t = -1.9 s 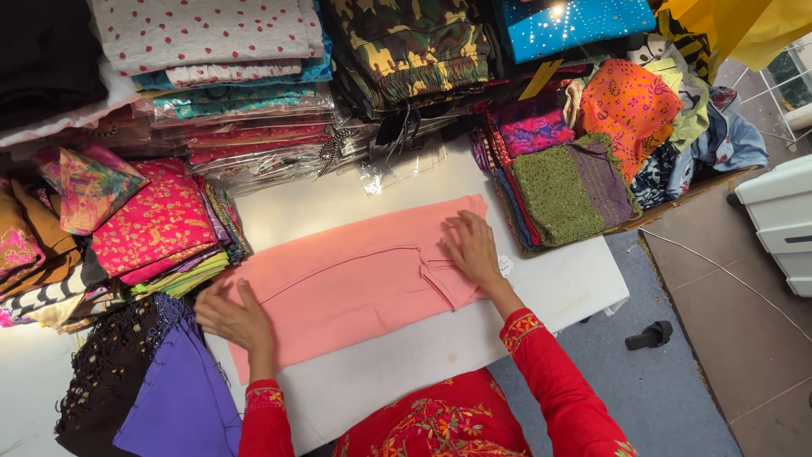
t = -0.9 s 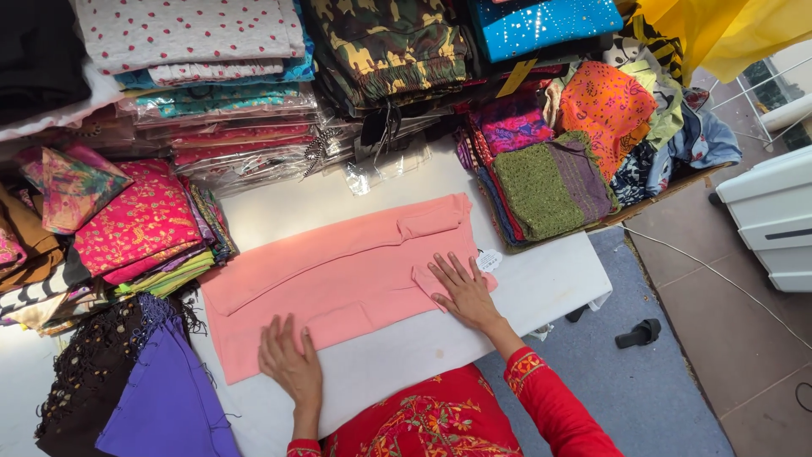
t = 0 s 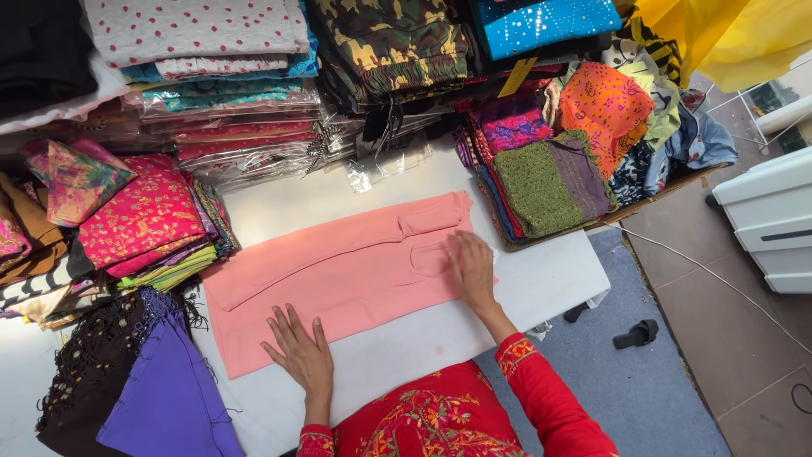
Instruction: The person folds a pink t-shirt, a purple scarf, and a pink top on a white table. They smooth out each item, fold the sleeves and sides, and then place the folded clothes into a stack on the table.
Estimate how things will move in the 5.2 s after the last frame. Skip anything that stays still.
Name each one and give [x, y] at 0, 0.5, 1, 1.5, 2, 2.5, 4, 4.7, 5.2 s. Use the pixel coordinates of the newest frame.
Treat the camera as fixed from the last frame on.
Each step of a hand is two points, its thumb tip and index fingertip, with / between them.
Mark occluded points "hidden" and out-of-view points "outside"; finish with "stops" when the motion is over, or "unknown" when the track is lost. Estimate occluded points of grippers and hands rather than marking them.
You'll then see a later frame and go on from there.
pink t-shirt with cartoon patch: [345, 281] [339, 282] [349, 277] [347, 281] [342, 282] [353, 279] [386, 266] stops
left hand: [315, 321]/[287, 306] [323, 306]/[298, 289] [268, 343]/[251, 334] [245, 346]/[211, 349] [238, 342]/[224, 347] [232, 335]/[228, 339] [334, 346]/[330, 318] [304, 324]/[291, 315] [317, 325]/[298, 322]
right hand: [456, 249]/[461, 231] [454, 245]/[464, 220] [440, 236]/[438, 214] [439, 234]/[436, 220] [449, 267]/[454, 263] [261, 313]/[262, 272] [339, 268]/[341, 236] [329, 255]/[336, 238] [310, 269]/[308, 230]

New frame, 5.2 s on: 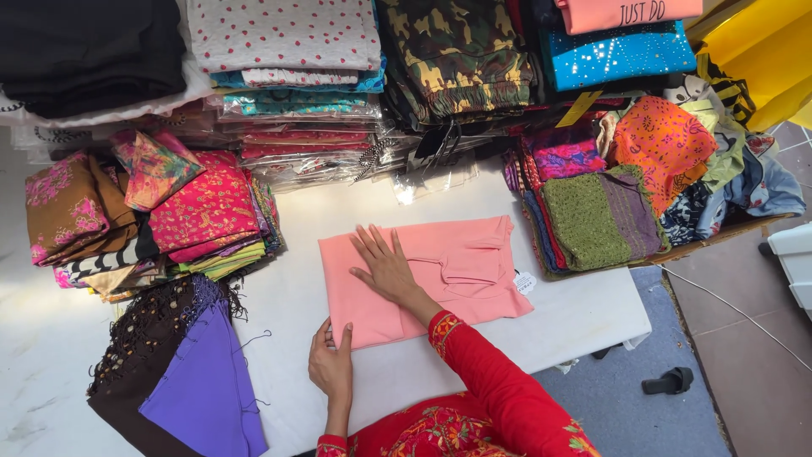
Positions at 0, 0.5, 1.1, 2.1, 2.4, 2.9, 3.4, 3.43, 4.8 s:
pink t-shirt with cartoon patch: [421, 279] [456, 267] [471, 265] [452, 280] [447, 282] [448, 283] [464, 280] [461, 279] [421, 290]
left hand: [349, 326]/[331, 321] [431, 313]/[412, 288] [449, 331]/[428, 298] [394, 331]/[407, 310] [415, 314]/[407, 282] [410, 274]/[380, 250] [506, 344]/[514, 300] [508, 346]/[512, 301] [425, 247]/[424, 237]
right hand: [349, 271]/[352, 234] [399, 263]/[394, 250] [506, 250]/[532, 236] [479, 300]/[496, 278] [464, 280]/[487, 250] [477, 277]/[487, 259] [482, 299]/[472, 305] [479, 298]/[468, 304] [459, 244]/[458, 241]

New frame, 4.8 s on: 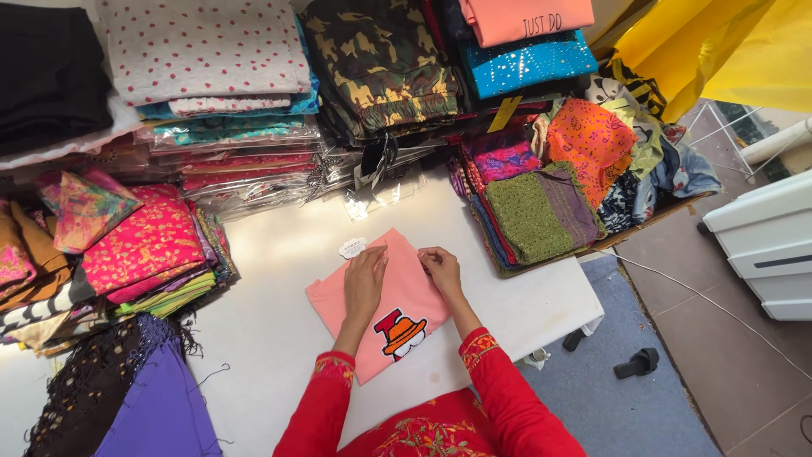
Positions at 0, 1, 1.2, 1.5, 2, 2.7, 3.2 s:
pink t-shirt with cartoon patch: [386, 302] [383, 296] [383, 296] [383, 296] [380, 307] [581, 155] outside
left hand: [385, 259]/[384, 249] [379, 279]/[364, 253] [358, 282]/[346, 256] [321, 323]/[294, 312] [344, 303]/[341, 299] [464, 174]/[465, 140] outside
right hand: [421, 253]/[419, 251] [395, 278]/[394, 251] [395, 278]/[394, 250] [419, 258]/[433, 237] [401, 261]/[408, 256] [634, 143]/[642, 129] outside

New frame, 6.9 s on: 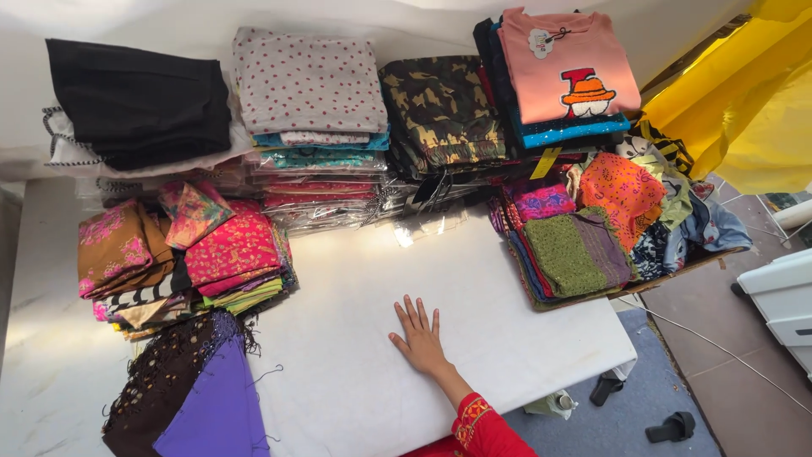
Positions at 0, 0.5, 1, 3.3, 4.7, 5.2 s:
sheer purple scarf: hidden hidden [132, 448] [428, 341] [401, 341] [413, 351]
right hand: [390, 335]/[397, 302] [390, 344]/[396, 307] [376, 411]/[344, 370] [499, 298]/[493, 292] [510, 328]/[501, 306] [422, 342]/[409, 329]

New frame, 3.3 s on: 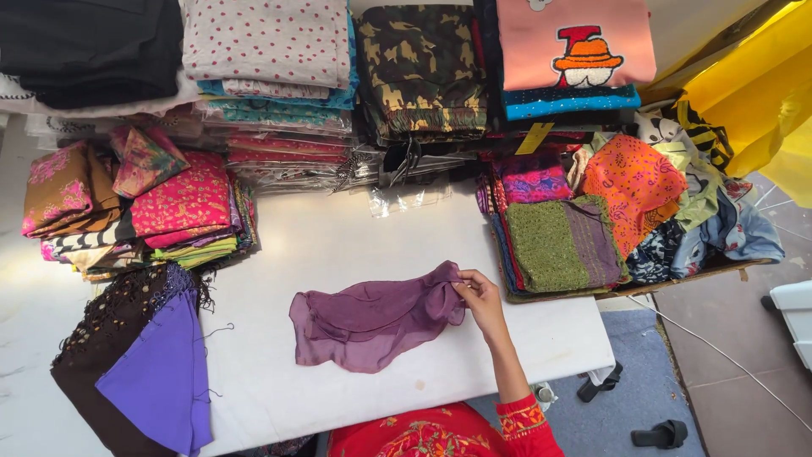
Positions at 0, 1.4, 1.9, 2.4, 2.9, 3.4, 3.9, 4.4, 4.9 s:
sheer purple scarf: [374, 317] [342, 314] [342, 328] [366, 320] [414, 300] [383, 326] [421, 280] [419, 323] [405, 322]
left hand: [190, 424]/[180, 416] [313, 362]/[310, 351] [319, 330]/[335, 313] [327, 351]/[303, 326] [225, 337]/[214, 331] [411, 340]/[399, 324] [323, 335]/[326, 310] [171, 381]/[155, 377] [124, 386]/[118, 389]
right hand: [455, 283]/[452, 276] [463, 315]/[456, 291] [362, 318]/[350, 303] [472, 276]/[470, 265] [608, 259]/[615, 244] [532, 294]/[526, 262] [610, 256]/[612, 231] [670, 282]/[681, 261] [675, 248]/[687, 232]

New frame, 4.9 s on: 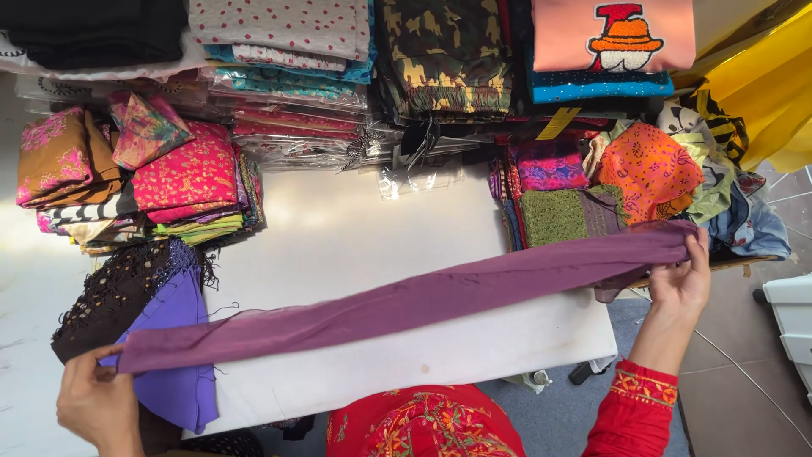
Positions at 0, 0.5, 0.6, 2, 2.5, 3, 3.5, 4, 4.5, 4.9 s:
sheer purple scarf: [412, 302] [417, 263] [411, 265] [368, 335] [372, 326] [372, 325] [370, 329] [375, 322] [376, 299] [437, 202]
left hand: [125, 355]/[118, 357] [213, 299]/[202, 285] [267, 280]/[259, 263] [112, 423]/[125, 408] [298, 296]/[309, 270] [336, 295]/[336, 289] [353, 291]/[340, 281] [365, 280]/[360, 270] [382, 305]/[375, 302] [374, 350]/[367, 318]
right hand: [691, 240]/[704, 224] [661, 245]/[677, 226] [657, 245]/[674, 226] [587, 336]/[578, 336] [453, 264]/[459, 265] [411, 303]/[412, 296] [371, 290]/[375, 284] [370, 280]/[373, 284] [385, 242]/[386, 251] [588, 137]/[577, 135]

